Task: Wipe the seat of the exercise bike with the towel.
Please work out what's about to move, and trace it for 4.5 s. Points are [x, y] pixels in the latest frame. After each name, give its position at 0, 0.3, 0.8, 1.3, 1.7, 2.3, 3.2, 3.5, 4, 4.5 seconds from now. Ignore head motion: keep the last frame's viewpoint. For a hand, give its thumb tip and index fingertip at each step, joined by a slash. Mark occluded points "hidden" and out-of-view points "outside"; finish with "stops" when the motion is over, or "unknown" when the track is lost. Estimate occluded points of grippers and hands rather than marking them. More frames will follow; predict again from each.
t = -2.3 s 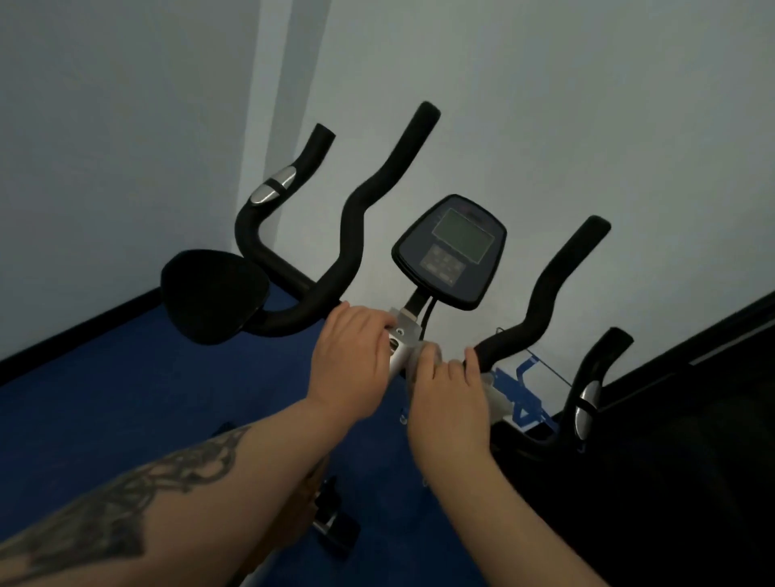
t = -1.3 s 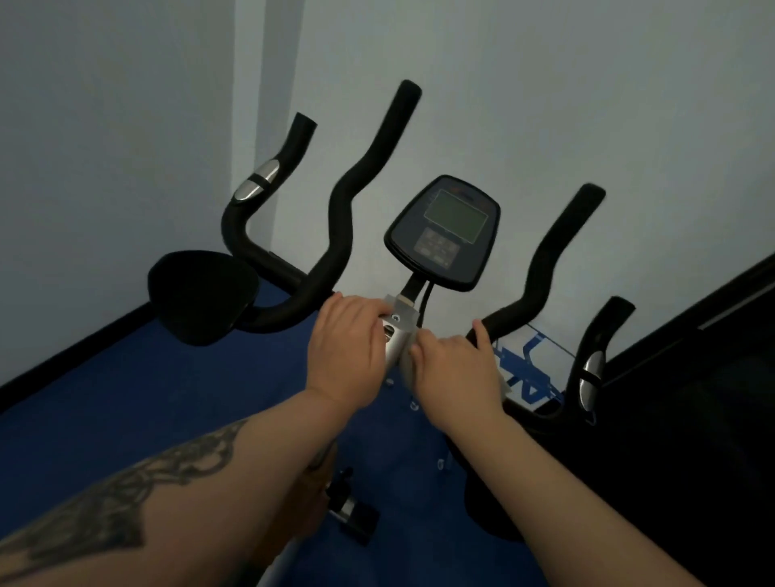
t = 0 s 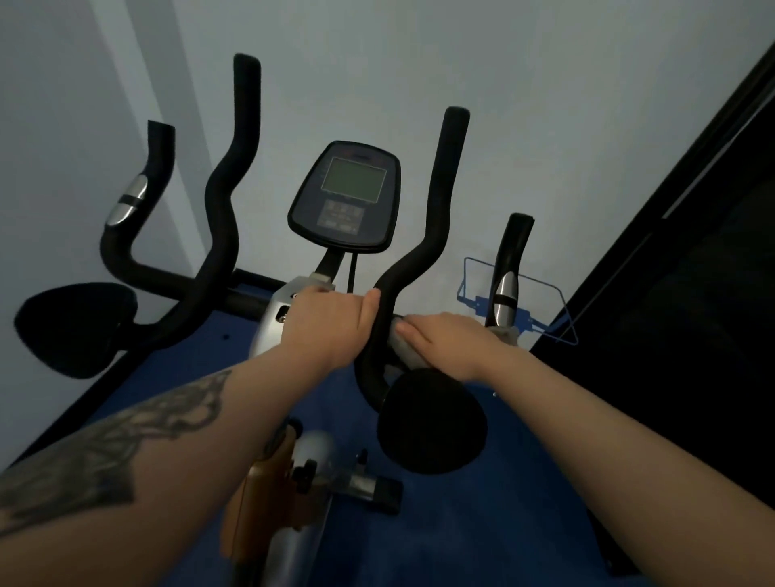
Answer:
gray towel: [407, 346] [437, 349] [522, 283] [502, 281] [489, 286] [485, 333] [509, 264] [501, 271] [506, 256] [493, 218]
left hand: [363, 299]/[365, 287] [385, 298]/[364, 315] [411, 255]/[407, 260] [422, 247]/[409, 264] [422, 247]/[409, 264] [411, 269]/[403, 272] [406, 269]/[395, 278] [405, 270]/[393, 275] stops
right hand: [393, 325]/[406, 345] [433, 349]/[435, 340] [522, 285]/[547, 265] [498, 266]/[509, 271] [504, 269]/[507, 270] [500, 299]/[502, 297] [489, 246]/[518, 241] [496, 265]/[505, 268] [496, 257]/[524, 230] [487, 214]/[496, 225]

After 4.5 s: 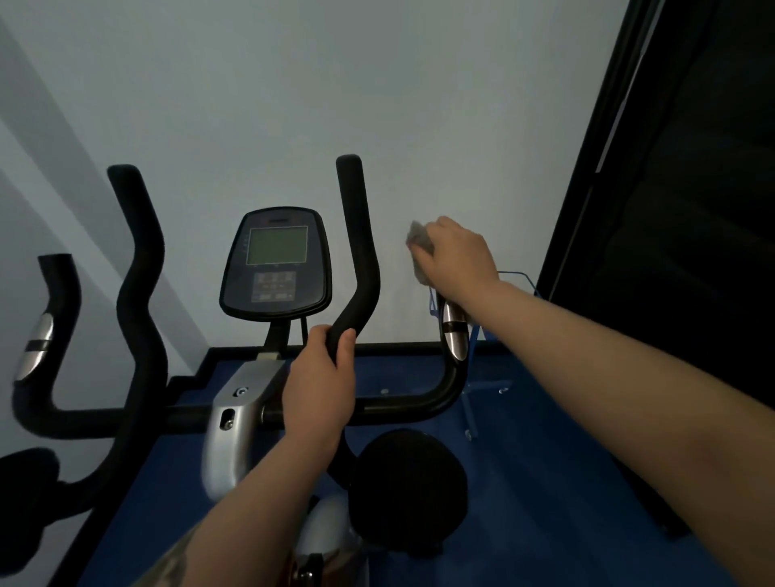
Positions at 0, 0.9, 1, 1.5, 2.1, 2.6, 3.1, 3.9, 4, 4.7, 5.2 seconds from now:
gray towel: [420, 246] [443, 321] [438, 299] [435, 280] [439, 324] [446, 341] [444, 326] [425, 237] [416, 234] [430, 275] [423, 253]
right hand: [412, 244]/[426, 251] [431, 288]/[447, 285] [435, 253]/[437, 261] [439, 242]/[443, 256] [443, 308]/[444, 311] [436, 337]/[451, 330] [439, 316]/[449, 304] [430, 209]/[428, 242] [415, 212]/[426, 244] [416, 236]/[427, 235] [451, 207]/[433, 220]

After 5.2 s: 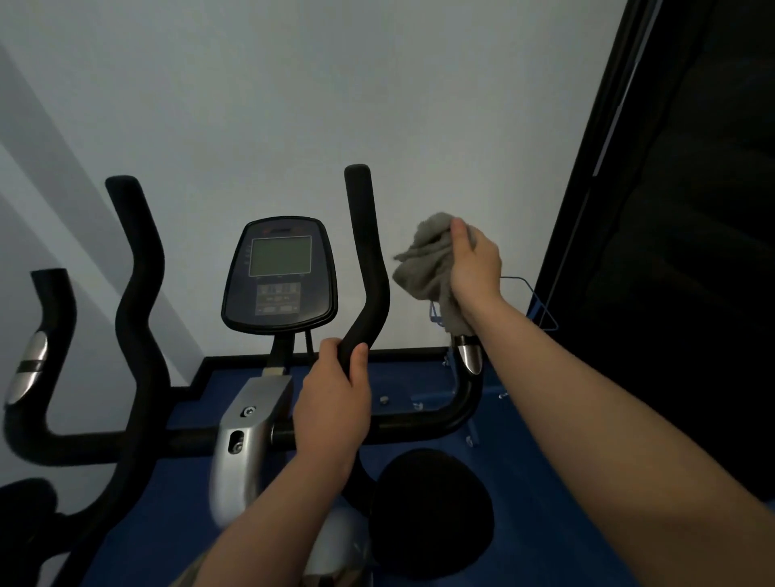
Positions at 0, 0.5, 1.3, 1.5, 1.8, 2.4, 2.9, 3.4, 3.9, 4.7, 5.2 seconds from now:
gray towel: [432, 264] [444, 284] [434, 360] [436, 404] [452, 424] [368, 430] [367, 425] [390, 414] [267, 417] [292, 426] [281, 414]
left hand: [360, 342]/[353, 347] [359, 342]/[353, 349] [360, 341]/[352, 351] [362, 343]/[354, 351] [264, 383]/[265, 394] [237, 398]/[247, 396] [230, 422]/[248, 412] [217, 434]/[233, 415] [209, 434]/[235, 415] [208, 454]/[228, 426] [207, 455]/[227, 427]
right hand: [461, 217]/[443, 230] [460, 244]/[459, 246] [431, 371]/[415, 369] [421, 397]/[400, 375] [435, 424]/[419, 407] [355, 443]/[343, 408] [358, 435]/[352, 405] [371, 376]/[369, 389] [275, 437]/[278, 422] [294, 432]/[305, 422] [287, 428]/[274, 381]

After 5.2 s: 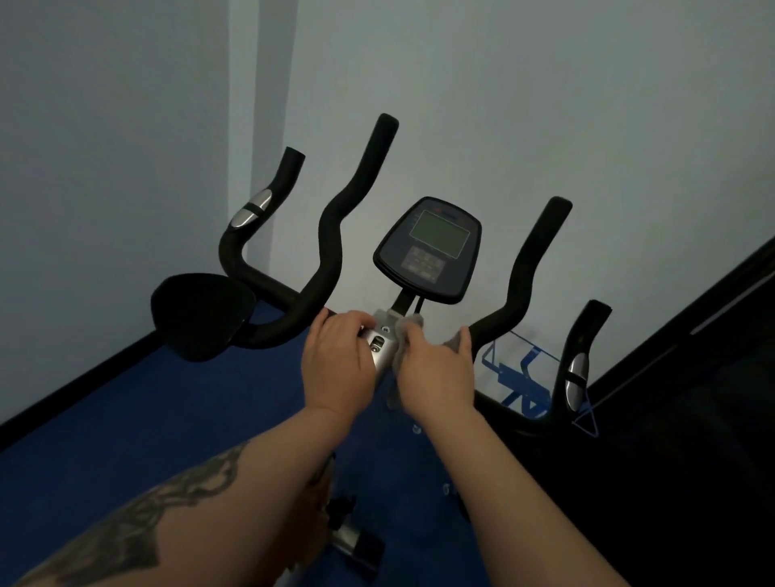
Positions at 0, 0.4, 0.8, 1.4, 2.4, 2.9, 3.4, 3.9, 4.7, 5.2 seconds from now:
gray towel: [402, 345] [398, 358] [390, 381] [406, 355] [406, 375] [398, 387] [394, 382] [395, 386] [484, 333] [471, 347]
left hand: [353, 338]/[369, 329] [352, 335]/[370, 328] [354, 336]/[372, 328] [356, 335]/[374, 329] [353, 334]/[371, 326] [355, 336]/[374, 328] [366, 331]/[381, 330] [367, 329]/[383, 329] [410, 315]/[418, 318] [414, 325]/[410, 336]
right hand: [404, 357]/[407, 318] [409, 345]/[402, 346] [406, 355]/[406, 354] [407, 363]/[416, 342] [418, 373]/[414, 369] [414, 355]/[415, 360] [414, 348]/[419, 359] [416, 348]/[420, 360] [535, 311]/[527, 348] [477, 325]/[495, 333]

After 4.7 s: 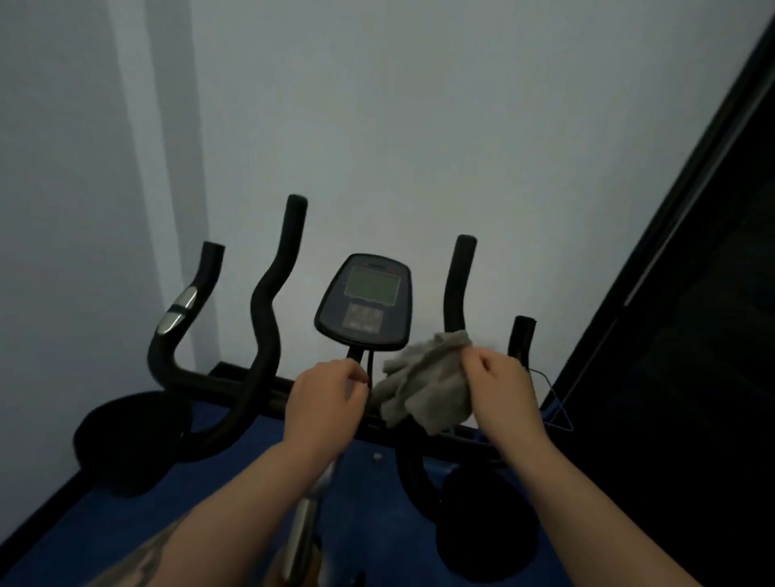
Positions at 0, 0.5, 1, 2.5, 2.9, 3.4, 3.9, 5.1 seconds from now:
gray towel: [426, 381] [423, 393] [431, 376] [448, 444] [440, 442] [440, 456] [465, 439] [492, 493]
left hand: [357, 379]/[366, 380] [365, 386]/[364, 398] [367, 387]/[365, 395] [359, 379]/[359, 388] [359, 384]/[358, 398] stops
right hand: [467, 348]/[467, 386] [422, 372]/[442, 373] [411, 384]/[456, 348] [447, 433]/[462, 460] [429, 453]/[425, 443] [420, 438]/[416, 440] [476, 447]/[467, 480] [479, 477]/[463, 458]

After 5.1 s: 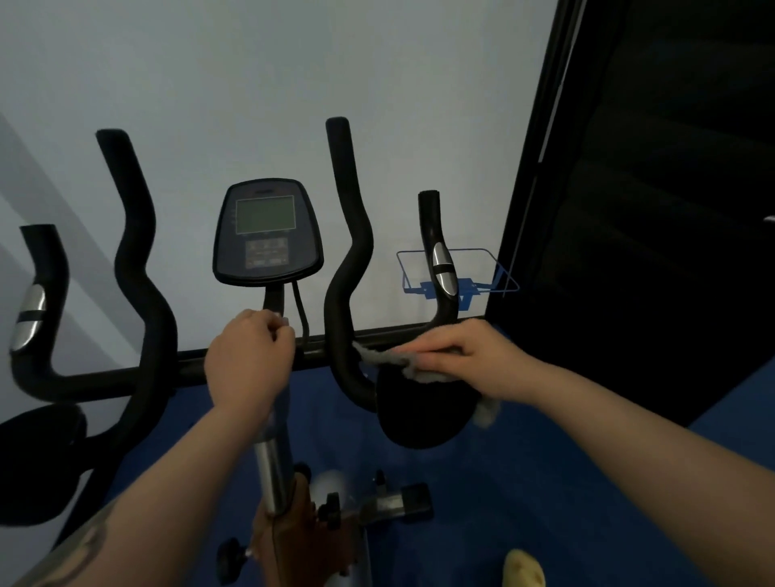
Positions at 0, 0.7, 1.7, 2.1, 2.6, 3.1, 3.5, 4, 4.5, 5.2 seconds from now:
gray towel: [426, 369] [373, 347] [373, 349] [381, 351] [374, 347] [375, 356] [376, 351] [457, 291] [427, 237] [408, 207]
left hand: [279, 320]/[282, 333] [279, 324]/[282, 333] [282, 322]/[283, 336] [280, 319]/[284, 334] [282, 321]/[283, 338] [279, 323]/[282, 334] [278, 321]/[279, 341] [331, 273]/[336, 270] [361, 251]/[350, 264] [359, 251]/[346, 263]
right hand: [411, 360]/[393, 348] [365, 323]/[367, 335] [350, 323]/[353, 338] [359, 328]/[356, 340] [360, 325]/[367, 337] [360, 342]/[347, 338] [361, 338]/[351, 342] [474, 231]/[464, 229] [420, 204]/[432, 196] [407, 214]/[403, 206]

